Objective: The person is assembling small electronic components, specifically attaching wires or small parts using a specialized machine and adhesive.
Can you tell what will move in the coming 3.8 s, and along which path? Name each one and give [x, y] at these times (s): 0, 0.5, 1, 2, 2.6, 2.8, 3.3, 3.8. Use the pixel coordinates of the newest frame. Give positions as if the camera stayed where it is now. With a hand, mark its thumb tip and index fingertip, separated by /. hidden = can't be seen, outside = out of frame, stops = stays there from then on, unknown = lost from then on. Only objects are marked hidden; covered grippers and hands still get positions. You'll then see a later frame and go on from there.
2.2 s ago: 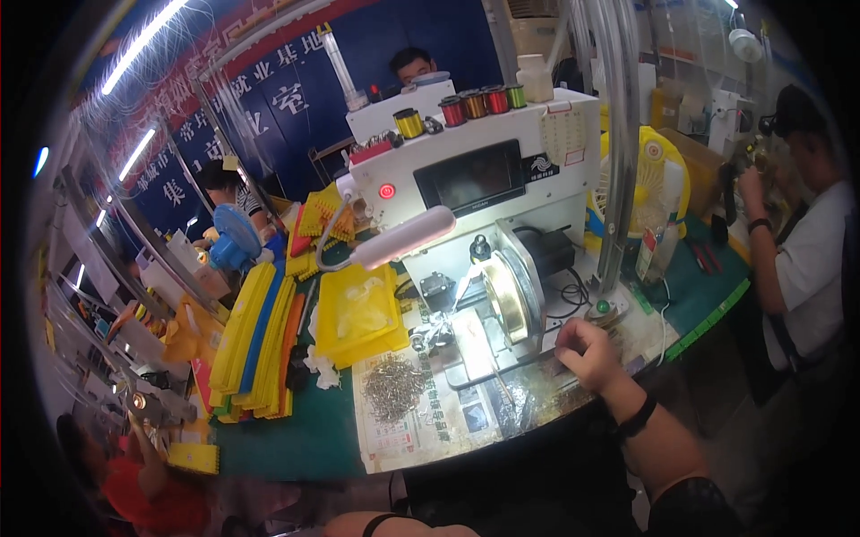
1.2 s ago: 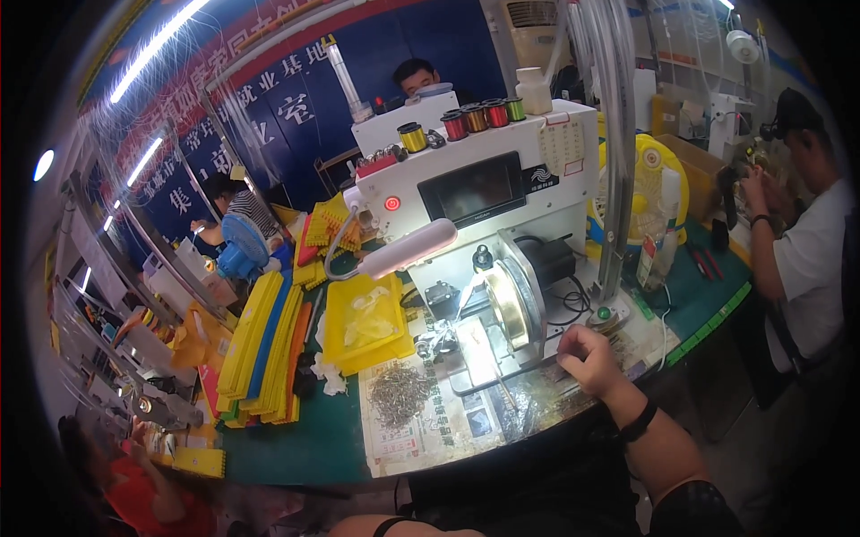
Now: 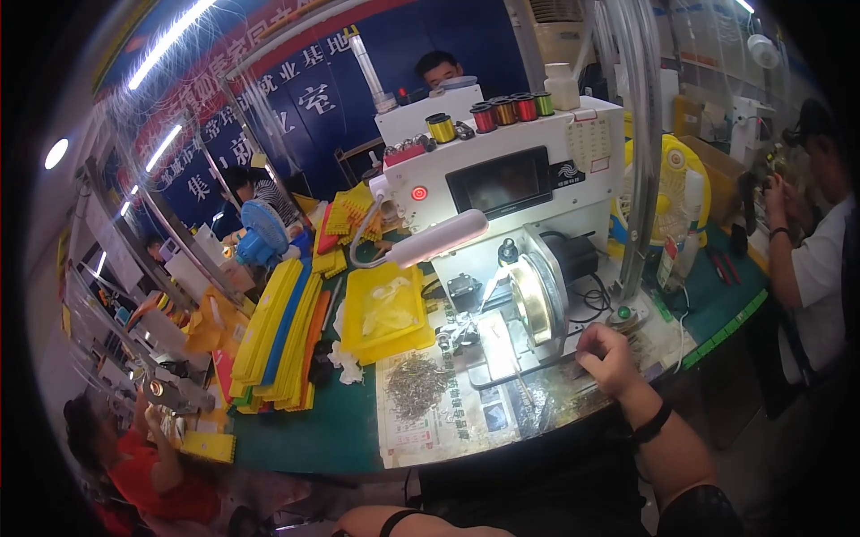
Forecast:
left hand: [171, 514]/outside outside outside outside outside outside outside outside

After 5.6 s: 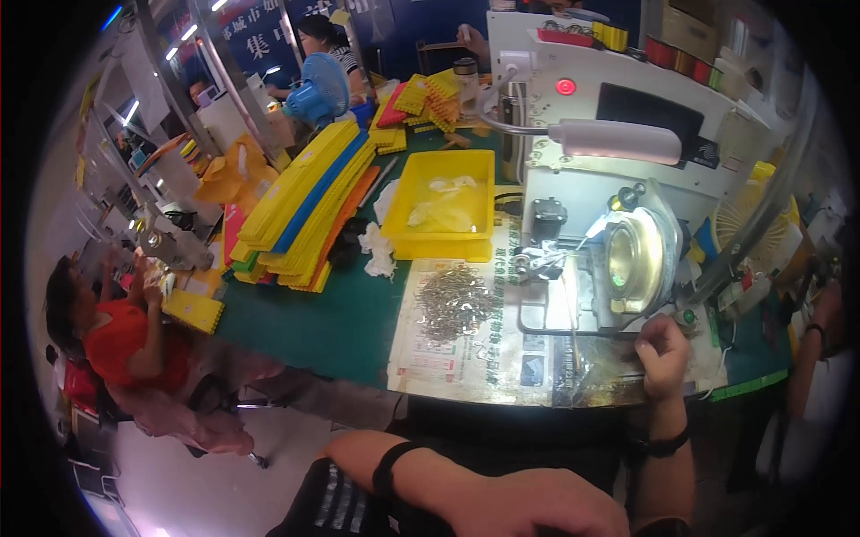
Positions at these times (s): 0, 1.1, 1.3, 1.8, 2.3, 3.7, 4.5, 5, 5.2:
left hand: outside outside [584, 534]/outside outside outside outside [548, 523]/outside outside outside
right hand: [639, 342]/[645, 335] [634, 343]/[640, 338] [634, 342]/[640, 338] [632, 343]/[638, 338] [630, 343]/[637, 339] [630, 346]/[637, 341] [625, 347]/[630, 342] [627, 335]/[631, 330] [626, 332]/[629, 328]

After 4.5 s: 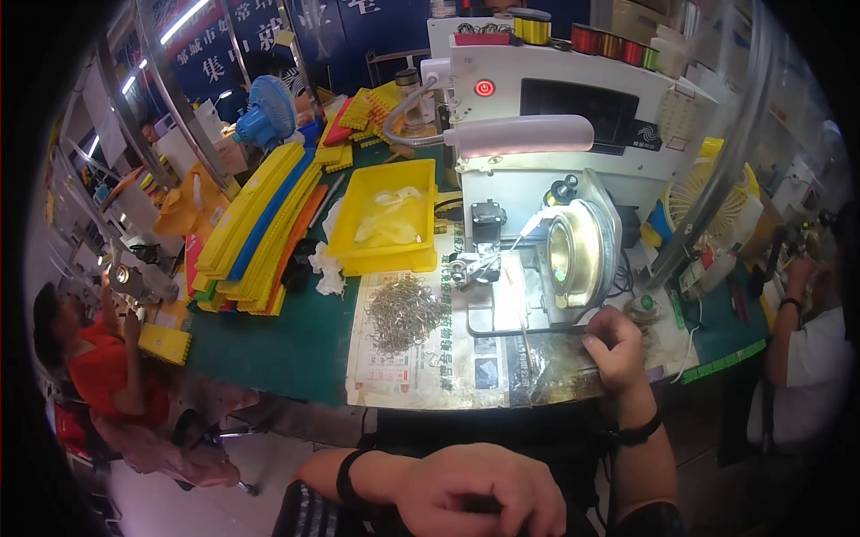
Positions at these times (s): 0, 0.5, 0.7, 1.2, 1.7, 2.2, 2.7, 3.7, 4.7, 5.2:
slim metal utility knife: hidden hidden hidden [571, 331] [571, 331] [600, 347] [530, 330] [511, 285] [608, 356] [608, 356]
left hand: [496, 521]/outside [549, 535]/outside outside [469, 401]/[456, 412] [383, 303]/[410, 295] [443, 267]/[454, 274] [462, 260]/[471, 264] [479, 319]/[480, 324] [473, 296]/[464, 303] [457, 291]/[444, 299]
right hand: [587, 339]/[591, 333] [587, 327]/[591, 321] [586, 324]/[589, 319] [586, 336]/[589, 331] [617, 331]/[619, 327] [603, 353]/[606, 344] [521, 330]/[508, 337] [512, 266]/[502, 304] [499, 284]/[499, 278] [513, 251]/[504, 262]

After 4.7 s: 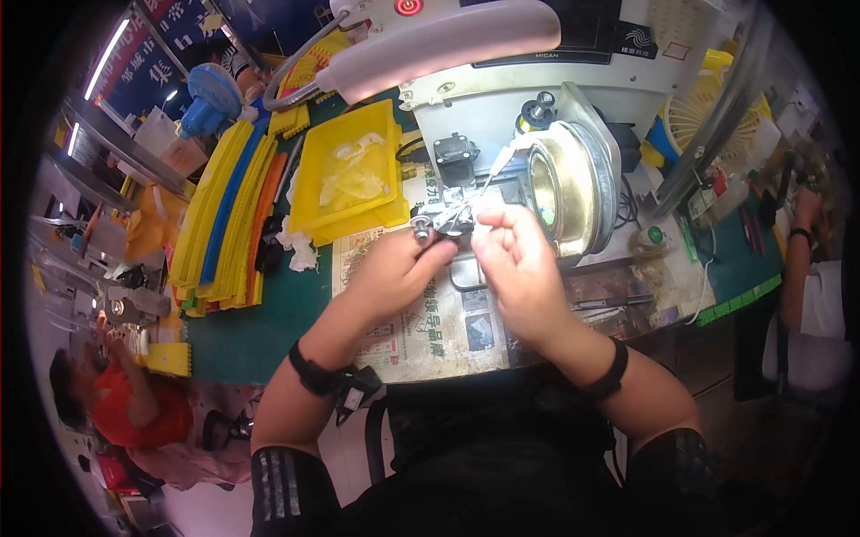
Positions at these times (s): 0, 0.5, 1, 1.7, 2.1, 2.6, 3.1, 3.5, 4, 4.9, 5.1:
white glue bottle with green nozzle: [742, 154] [742, 154] [742, 154] [742, 154] [742, 154] [763, 137] [629, 258] [609, 243] [608, 237] [774, 137] [758, 149]
tiny thread-wrapped metal hook: hidden [478, 209] [496, 275] [503, 266] [485, 269] [488, 262] [509, 264] [511, 265] [511, 264] [493, 264] [495, 264]
left hand: [450, 249]/[443, 256] [432, 246]/[420, 256] [483, 278]/[482, 266] [491, 272]/[489, 265] [474, 272]/[478, 266] [474, 266]/[475, 263] [495, 270]/[494, 266] [501, 271]/[496, 265] [501, 268]/[495, 264] [481, 267]/[478, 267] [484, 267]/[481, 266]
right hand: [475, 237]/[475, 228] [488, 194]/[479, 208] [505, 267]/[501, 280] [521, 272]/[519, 259] [564, 298]/[564, 268] [751, 125]/[764, 138] [644, 296]/[658, 229] [626, 265]/[636, 210] [621, 262]/[629, 206] [770, 128]/[776, 127] [754, 176]/[754, 170]

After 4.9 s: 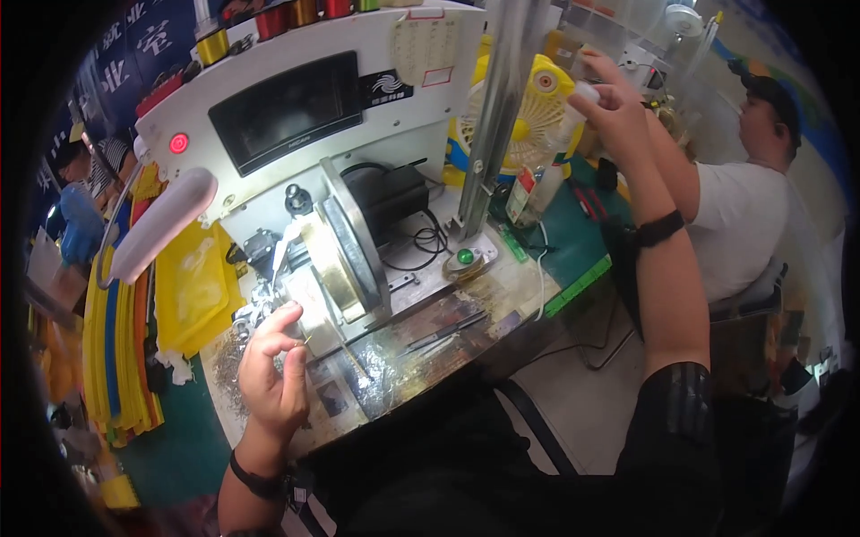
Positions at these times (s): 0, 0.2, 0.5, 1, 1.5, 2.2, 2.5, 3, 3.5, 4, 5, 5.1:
white glue bottle with green nozzle: [582, 107] [559, 129] stops
slim metal utility knife: [447, 330] [447, 330] [446, 327] [445, 298] [329, 321] [327, 316] [330, 315] [445, 288] [486, 279] [487, 321] [459, 323] [459, 323]
tiny thread-wrapped metal hook: [309, 340] [310, 340] [311, 339] [320, 341] [321, 343] [323, 344] [322, 344] [326, 345] [316, 344] [309, 336] hidden hidden
left hand: [300, 346]/[297, 347] [302, 346]/[298, 345] [305, 344]/[299, 343] [316, 346]/[307, 345] [316, 346]/[307, 343] [319, 350]/[310, 342] [320, 350]/[311, 341] [323, 353]/[313, 344] [307, 349]/[303, 346] [300, 343]/[298, 342] [337, 360]/[334, 341] [364, 362]/[362, 331]
right hand: [575, 100]/[586, 96] [558, 156]/[559, 150] [481, 319]/[479, 306] [443, 307]/[442, 295] [368, 322]/[380, 287] [347, 312]/[360, 287] [345, 311]/[358, 287] [503, 254]/[488, 235] [472, 277]/[469, 264] [494, 327]/[498, 312] [443, 246]/[449, 245] [442, 269]/[449, 266]

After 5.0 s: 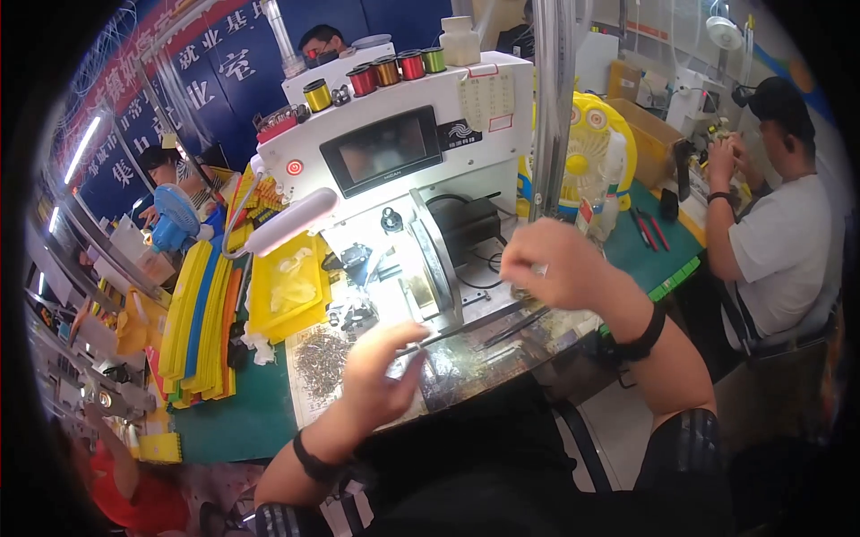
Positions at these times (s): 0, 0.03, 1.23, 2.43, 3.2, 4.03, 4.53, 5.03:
left hand: [411, 348]/[412, 332] [434, 352]/[436, 324] [353, 300]/[370, 291] [348, 279]/[351, 280] [331, 271]/[337, 262] [344, 281]/[343, 271] [344, 282]/[344, 275] [351, 285]/[350, 276]
right hand: [508, 263]/[513, 262] [506, 281]/[513, 280] [395, 335]/[376, 324] [366, 273]/[358, 258] [361, 271]/[356, 251] [358, 280]/[352, 265] [354, 277]/[351, 266] [360, 283]/[348, 270]

